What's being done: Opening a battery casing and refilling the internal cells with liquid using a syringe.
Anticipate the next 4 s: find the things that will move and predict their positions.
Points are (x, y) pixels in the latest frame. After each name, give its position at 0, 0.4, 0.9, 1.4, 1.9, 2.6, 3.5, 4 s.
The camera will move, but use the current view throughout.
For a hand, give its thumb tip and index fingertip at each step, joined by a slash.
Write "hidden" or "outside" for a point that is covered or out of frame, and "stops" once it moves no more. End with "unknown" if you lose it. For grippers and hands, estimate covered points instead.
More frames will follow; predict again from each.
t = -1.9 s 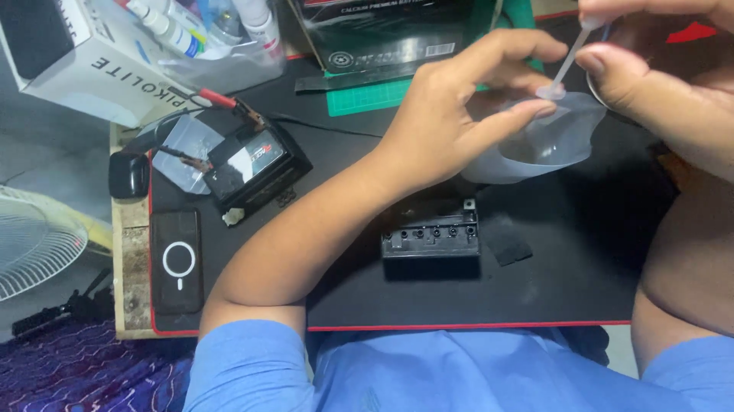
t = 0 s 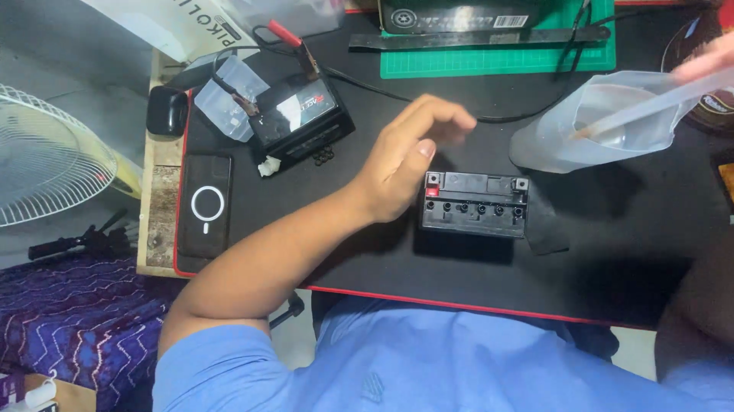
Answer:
clear plastic syringe: (677, 97) (515, 152) (486, 165) (482, 169) (478, 177) (479, 177) (475, 182) (473, 183)
left hand: (429, 139)/(469, 127) (439, 146)/(470, 158) (441, 149)/(469, 167) (442, 152)/(463, 169) (441, 155)/(465, 170) stops
right hand: (669, 107)/(629, 94) (512, 178)/(601, 32) (483, 168)/(536, 99) (483, 175)/(520, 111) (484, 187)/(507, 128) (485, 186)/(509, 144) (478, 191)/(484, 172) (482, 190)/(480, 181)

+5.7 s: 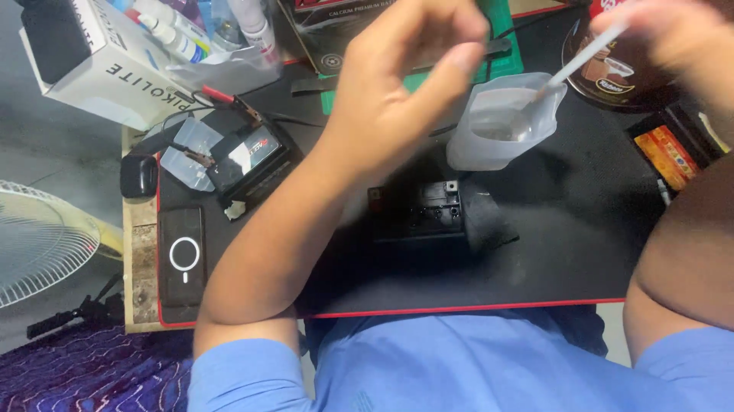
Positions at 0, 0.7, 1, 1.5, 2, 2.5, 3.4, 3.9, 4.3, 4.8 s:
clear plastic syringe: hidden (518, 67) (505, 77) (508, 77) (517, 75) stops
left hand: (469, 56)/(471, 53) (516, 87)/(512, 16) (510, 87)/(515, 29) (518, 83)/(519, 34) (522, 89)/(522, 47) (521, 92)/(519, 49) stops

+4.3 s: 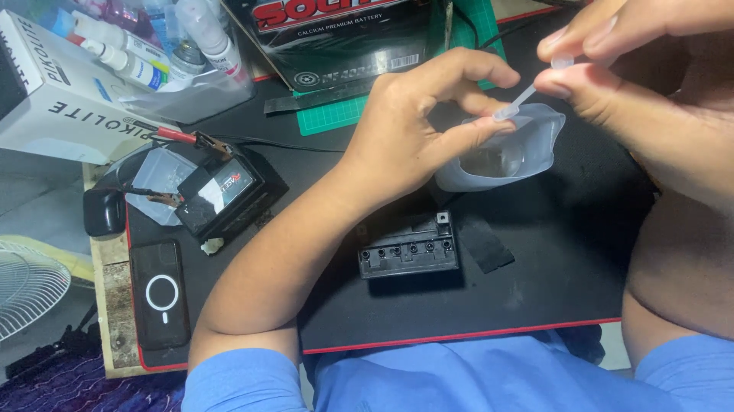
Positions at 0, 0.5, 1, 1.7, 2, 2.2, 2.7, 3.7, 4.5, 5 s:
clear plastic syringe: (508, 111) (508, 112) (509, 112) (506, 111) (506, 108) (504, 106) (504, 102) (503, 93) (580, 38) (532, 91)
left hand: (511, 127)/(507, 86) (510, 127)/(508, 89) (510, 130)/(507, 97) (511, 128)/(504, 97) (512, 127)/(504, 94) (511, 125)/(497, 100) (512, 123)/(489, 96) (488, 95)/(485, 76) (360, 110)/(375, 54) (327, 184)/(352, 151)
right hand: (548, 83)/(598, 47) (543, 87)/(592, 53) (544, 80)/(593, 49) (538, 85)/(559, 28) (530, 94)/(516, 39) (538, 107)/(521, 10) (519, 107)/outside (493, 100)/outside (579, 51)/(570, 38) unknown

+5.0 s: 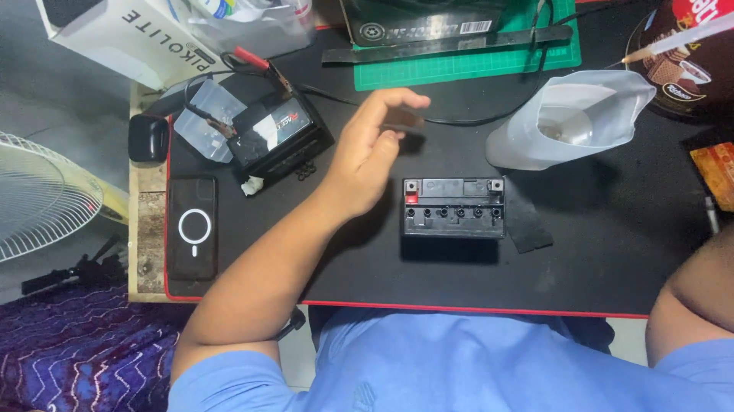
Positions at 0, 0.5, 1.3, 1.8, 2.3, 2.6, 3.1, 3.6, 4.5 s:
clear plastic syringe: (604, 76) (488, 173) (454, 192) (452, 196) (449, 195) (449, 195) (446, 197) (443, 198) (432, 209)
left hand: (391, 134)/(421, 104) (420, 156)/(447, 147) (417, 162)/(447, 156) (419, 161)/(447, 157) (418, 159)/(448, 157) (417, 158)/(446, 162) (419, 159)/(446, 166) stops

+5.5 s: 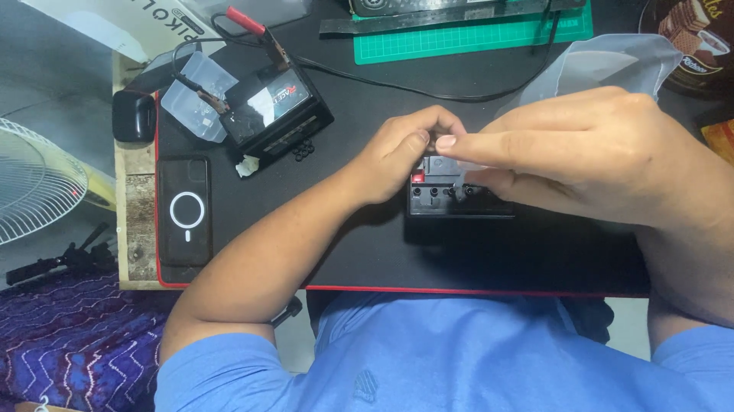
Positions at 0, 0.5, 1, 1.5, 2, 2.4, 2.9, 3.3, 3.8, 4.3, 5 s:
clear plastic syringe: (462, 174) (519, 131) (703, 11) (682, 13) (650, 29) (632, 36) (628, 37) (633, 43) (651, 26) stops
left hand: (433, 129)/(459, 144) (422, 124)/(457, 130) (430, 107)/(459, 95) (685, 18)/outside (650, 42)/outside (633, 46)/outside (638, 41)/outside (626, 45)/outside (641, 48)/outside (638, 50)/outside (639, 51)/(653, 3)
right hand: (481, 171)/(452, 148) (534, 136)/(523, 82) outside (687, 10)/outside (657, 13)/(653, 12) (643, 25)/(642, 20) (646, 40)/(635, 40) (644, 41)/(637, 36) outside outside outside

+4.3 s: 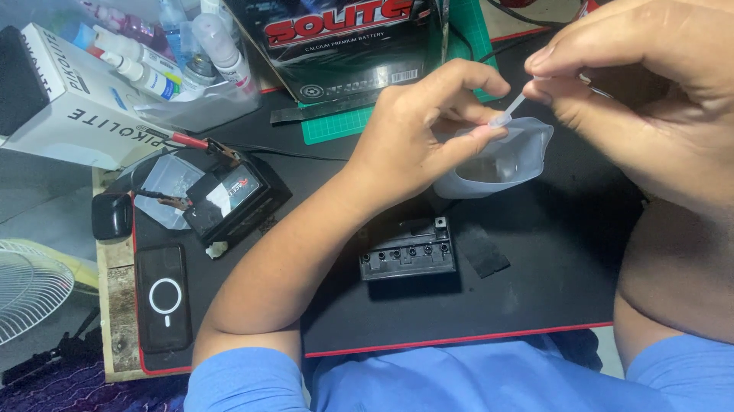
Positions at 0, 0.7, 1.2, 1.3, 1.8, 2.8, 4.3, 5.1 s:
left hand: (502, 133)/(498, 98) (502, 135)/(497, 103) (503, 135)/(497, 104) (503, 136)/(498, 105) (503, 136)/(496, 108) (504, 137)/(495, 112) (503, 136)/(492, 116) (496, 122)/(482, 101)
right hand: (522, 78)/(540, 64) (513, 81)/(531, 63) (515, 86)/(529, 66) (516, 83)/(527, 69) (514, 93)/(523, 77) (516, 99)/(523, 78) (525, 99)/(538, 77) (512, 118)/(505, 32)

